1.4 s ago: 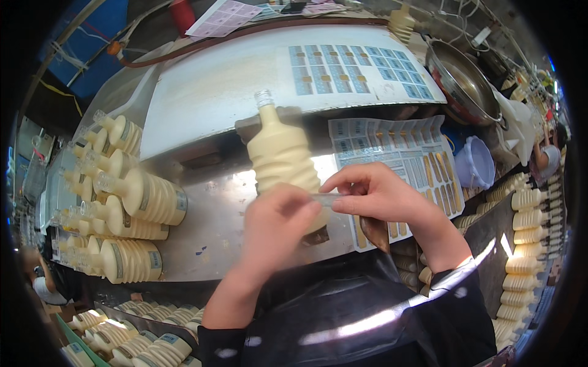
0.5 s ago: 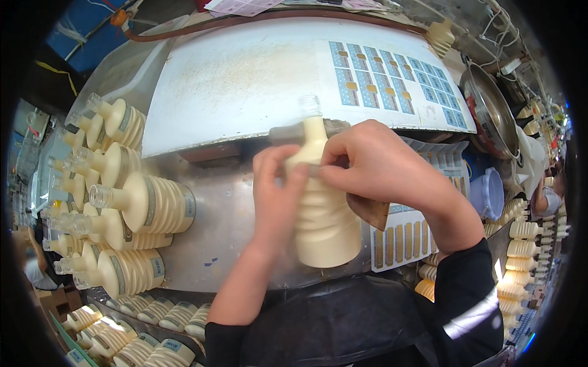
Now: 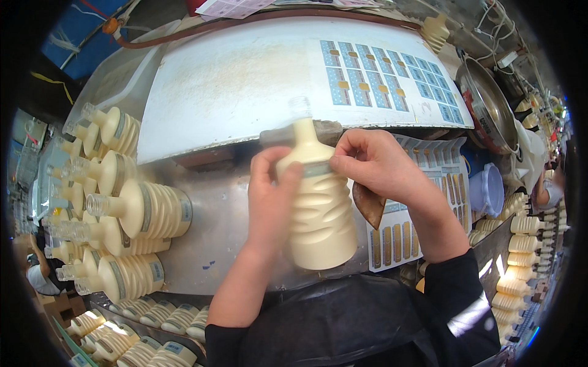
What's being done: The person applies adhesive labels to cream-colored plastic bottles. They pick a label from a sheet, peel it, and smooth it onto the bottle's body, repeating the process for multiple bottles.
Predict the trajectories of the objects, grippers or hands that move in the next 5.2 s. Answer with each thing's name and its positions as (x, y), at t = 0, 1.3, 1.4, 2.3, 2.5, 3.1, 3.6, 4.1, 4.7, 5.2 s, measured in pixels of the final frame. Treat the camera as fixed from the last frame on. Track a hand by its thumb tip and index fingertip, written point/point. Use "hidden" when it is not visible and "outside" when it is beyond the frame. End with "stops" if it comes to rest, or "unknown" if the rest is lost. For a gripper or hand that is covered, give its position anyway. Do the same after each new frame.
brown flat scraper: (368, 205) (364, 208) (363, 208) (351, 210) (350, 209) (359, 199) (353, 206) (366, 198) (344, 207) (342, 208)
left hand: (294, 166)/(288, 154) (286, 165)/(287, 155) (284, 164)/(287, 155) (300, 162)/(287, 151) (301, 162)/(286, 152) (259, 162)/(275, 151) (274, 163)/(282, 154) (264, 168)/(276, 159) (292, 165)/(292, 155) (285, 165)/(287, 155)
right hand: (335, 163)/(340, 166) (336, 162)/(342, 167) (335, 162)/(341, 167) (324, 160)/(319, 151) (325, 159)/(319, 149) (335, 153)/(318, 146) (328, 156)/(315, 146) (342, 149)/(326, 143) (315, 166)/(329, 143) (317, 162)/(330, 143)

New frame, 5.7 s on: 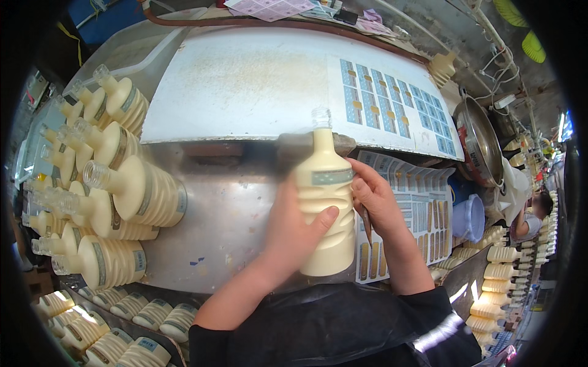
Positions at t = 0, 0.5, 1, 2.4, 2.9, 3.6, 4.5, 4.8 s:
brown flat scraper: (364, 218) (353, 217) (352, 216) (356, 220) (348, 219) (341, 226) (349, 210) (364, 142)
long blue strip label: (330, 177) (322, 177) (323, 177) (312, 178) (310, 179) (307, 178) (312, 175) (311, 174)
left hand: (333, 209)/(305, 171) (305, 171)/(295, 164) (290, 169)/(293, 164) (293, 186)/(279, 154) (290, 175)/(285, 157) (288, 175)/(280, 157) (283, 170)/(285, 157) (271, 162)/(292, 156)
right hand: (350, 180)/(345, 161) (328, 177)/(345, 162) (328, 176)/(345, 162) (342, 169)/(333, 160) (330, 169)/(328, 164) (327, 171)/(332, 164) (340, 163)/(333, 159) (374, 138)/(375, 124)

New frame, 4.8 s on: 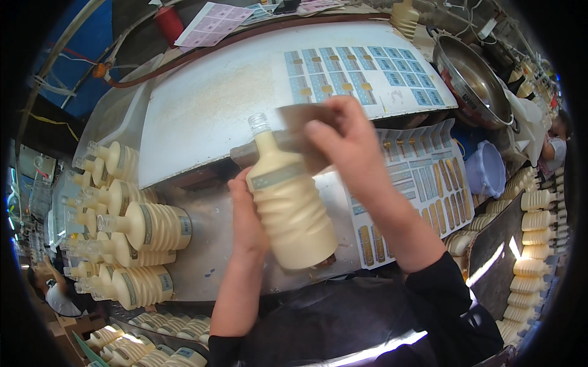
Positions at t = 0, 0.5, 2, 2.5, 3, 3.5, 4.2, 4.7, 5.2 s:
brown flat scraper: (306, 131) (307, 133) (308, 137) (289, 138) (264, 141) (308, 130) (409, 134) (424, 145) hidden
long blue strip label: (278, 175) (279, 179) (287, 176) (283, 176) (265, 180) (279, 177) (269, 177) (278, 169) (278, 168)
small blue rectangular label: (422, 97) (422, 97) (422, 97) (422, 97) (422, 97) (422, 97) (423, 99) (383, 157) (301, 249)
left hand: (234, 177)/(258, 164) (249, 184)/(261, 168) (259, 178)/(267, 168) (298, 205)/(265, 176) (295, 206)/(249, 174) (294, 221)/(245, 181) (293, 240)/(251, 205) (291, 241)/(255, 213) (280, 248)/(262, 217)
right hand: (311, 124)/(316, 108) (314, 131)/(315, 108) (315, 137)/(313, 115) (297, 137)/(294, 114) (272, 151)/(265, 130) (313, 143)/(312, 114) (416, 110)/(414, 98) (419, 117)/(420, 111) (327, 258)/(315, 249)

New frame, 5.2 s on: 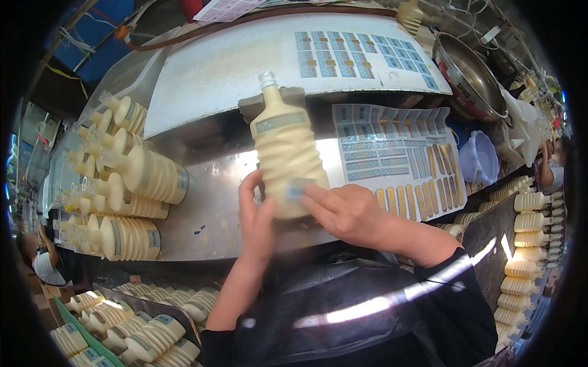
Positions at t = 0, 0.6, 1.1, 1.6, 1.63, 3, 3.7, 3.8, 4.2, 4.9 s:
brown flat scraper: hidden hidden (333, 224) (335, 228) (335, 229) (338, 229) (336, 228) (333, 220) (314, 179) (316, 190)
left hand: (275, 198)/(259, 170) (282, 196)/(261, 175) (293, 190)/(261, 171) (288, 198)/(259, 174) (290, 197)/(260, 174) (286, 197)/(262, 171) (302, 200)/(262, 172) (301, 202)/(262, 173) (302, 204)/(262, 172) (260, 188)/(260, 170)
right hand: (321, 210)/(309, 199) (329, 217)/(329, 201) (307, 189)/(325, 165) (307, 195)/(318, 173) (307, 196)/(318, 172) (310, 196)/(316, 171) (308, 194)/(317, 172) (310, 192)/(318, 170) (319, 179)/(316, 161) (292, 245)/(288, 236)

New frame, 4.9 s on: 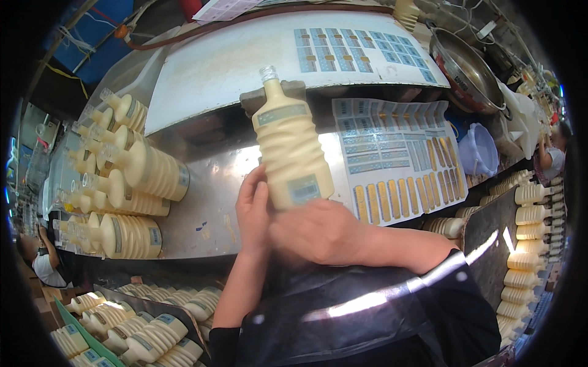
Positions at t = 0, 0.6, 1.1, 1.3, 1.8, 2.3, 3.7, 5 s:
brown flat scraper: (318, 182) (320, 191) (329, 181) (328, 163) (298, 188) (311, 187) (381, 251) (325, 155)
long gold strip label: (361, 204) (361, 204) (361, 204) (361, 204) (361, 204) hidden (360, 213) (280, 107)
left hand: (262, 183)/(262, 165) (294, 185)/(266, 167) (292, 184)/(263, 165) (285, 180)/(258, 165) (266, 174)/(263, 162) (298, 197)/(261, 167) (330, 228)/(331, 210) (261, 124)/(258, 127)
right hand: (295, 238)/(291, 229) (320, 189)/(333, 179) (331, 176)/(335, 159) (331, 168)/(334, 151) (303, 221)/(297, 212) (313, 190)/(318, 170) (363, 233)/(365, 228) (300, 116)/(305, 121)

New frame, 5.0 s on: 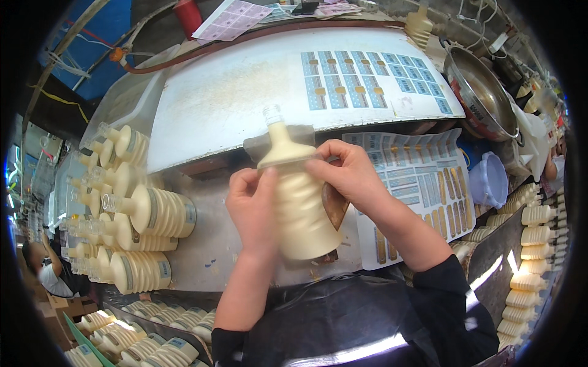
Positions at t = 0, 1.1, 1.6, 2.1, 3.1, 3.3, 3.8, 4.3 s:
left hand: (268, 171)/(264, 173) (258, 176)/(257, 177) (260, 177)/(258, 177) (260, 176)/(255, 170) (279, 170)/(263, 158) stops
right hand: (308, 163)/(314, 166) (305, 162)/(311, 167) (306, 161)/(312, 167) (304, 163)/(309, 163) (303, 160)/(304, 153) (303, 161)/(304, 153) (304, 155)/(303, 150) (301, 160)/(306, 154)

